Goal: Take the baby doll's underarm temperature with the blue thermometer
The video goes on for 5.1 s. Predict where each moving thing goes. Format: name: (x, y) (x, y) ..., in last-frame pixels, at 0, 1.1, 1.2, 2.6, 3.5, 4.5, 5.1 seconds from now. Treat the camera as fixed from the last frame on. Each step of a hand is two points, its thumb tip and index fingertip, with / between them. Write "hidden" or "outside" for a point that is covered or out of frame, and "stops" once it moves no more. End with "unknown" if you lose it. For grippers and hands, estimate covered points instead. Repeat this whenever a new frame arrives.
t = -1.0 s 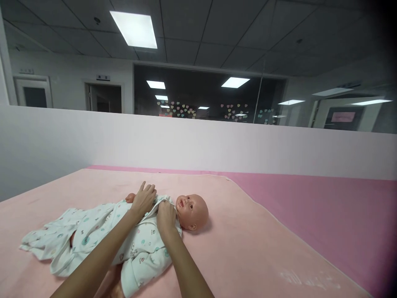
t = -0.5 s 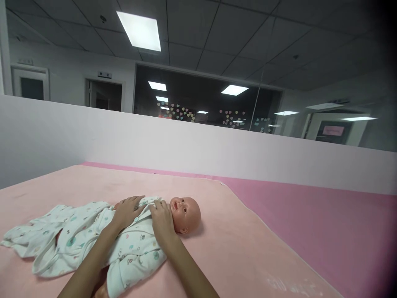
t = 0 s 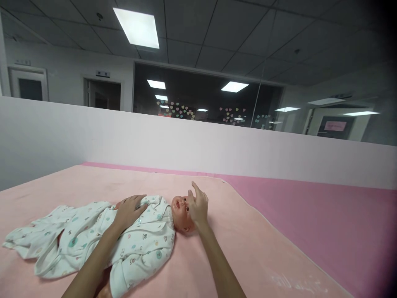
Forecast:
left hand: (146, 204)/(147, 197) (145, 204)/(146, 196) (146, 203)/(147, 196) (149, 203)/(149, 191) (144, 195)/(147, 192) (142, 201)/(145, 194) (139, 199)/(138, 193)
right hand: (191, 192)/(188, 185) (189, 198)/(182, 196) (189, 198)/(182, 197) (188, 199)/(183, 196) (156, 210)/(150, 208) (172, 194)/(171, 190) (160, 192)/(153, 201)

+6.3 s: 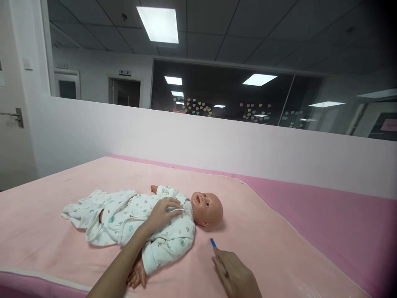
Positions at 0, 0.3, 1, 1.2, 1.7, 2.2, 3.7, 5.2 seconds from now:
left hand: (182, 211)/(184, 210) (182, 208)/(184, 200) (179, 208)/(185, 205) (179, 208)/(184, 206) (180, 206)/(182, 204) (180, 205)/(183, 199) (173, 206)/(178, 196) (164, 210)/(168, 207)
right hand: (219, 258)/(211, 250) (205, 250)/(203, 239) (183, 212)/(177, 202) (184, 212)/(176, 203) (185, 206)/(179, 202) (186, 206)/(180, 203) (179, 206)/(175, 204) (173, 206)/(172, 209)

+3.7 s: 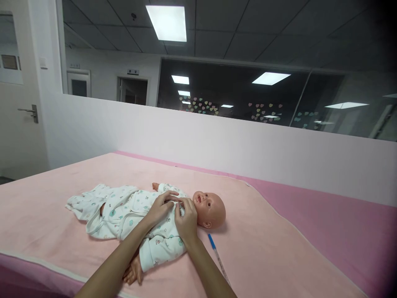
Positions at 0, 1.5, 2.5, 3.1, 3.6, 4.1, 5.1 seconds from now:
left hand: (173, 204)/(179, 195) (164, 208)/(168, 205) (164, 206)/(169, 204) (147, 212)/(149, 209) (147, 211)/(151, 209) (147, 210)/(150, 209) (144, 213)/(147, 217)
right hand: (180, 205)/(176, 202) (174, 204)/(172, 207) (168, 208)/(169, 208) (164, 208)/(159, 204) (155, 207)/(153, 210) (155, 205)/(153, 209) (215, 243)/(211, 241)

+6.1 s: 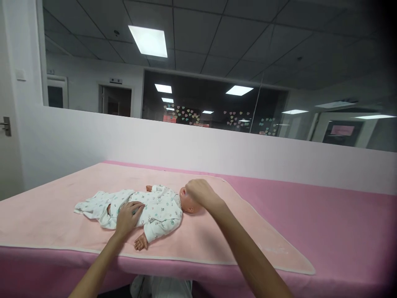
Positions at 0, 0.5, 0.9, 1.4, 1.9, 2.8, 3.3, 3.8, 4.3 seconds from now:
blue-tipped thermometer: (211, 207) (225, 183) (203, 221) (207, 231) stops
left hand: (144, 206)/(146, 206) (144, 205)/(146, 206) (144, 205)/(146, 205) (171, 198)/(173, 195) (172, 198)/(174, 199) (173, 199)/(174, 198) (165, 201)/(167, 198) (160, 200)/(161, 199) (160, 199)/(161, 199)
right hand: (193, 168)/(193, 180) (189, 180)/(179, 184) (206, 219)/(205, 225) (186, 210)/(184, 208) (175, 200)/(171, 198) (175, 199)/(172, 196) (176, 201)/(170, 200) (169, 202)/(166, 200) (167, 201)/(164, 202)

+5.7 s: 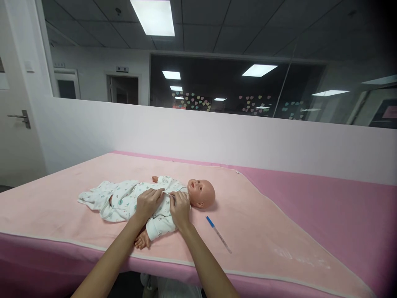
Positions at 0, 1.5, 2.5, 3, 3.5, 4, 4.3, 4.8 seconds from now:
left hand: (162, 194)/(164, 191) (152, 196)/(152, 196) (172, 186)/(173, 189) (165, 179)/(167, 182) (164, 180)/(167, 184) (167, 179)/(170, 174) (168, 179)/(170, 180) (167, 187)/(166, 181)
right hand: (172, 195)/(169, 197) (175, 195)/(171, 196) (183, 198)/(179, 192) (228, 238)/(225, 243) (176, 188)/(173, 191) (175, 189)/(172, 189) (176, 188)/(173, 189) (178, 190)/(175, 188)

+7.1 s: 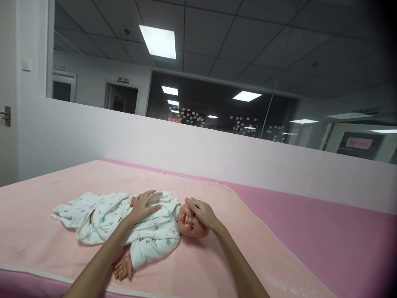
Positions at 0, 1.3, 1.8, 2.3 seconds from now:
left hand: (159, 205)/(162, 195) (158, 200)/(160, 200) (150, 196)/(154, 191) (150, 199)/(151, 194)
right hand: (191, 202)/(184, 200) (170, 198)/(165, 200) unknown

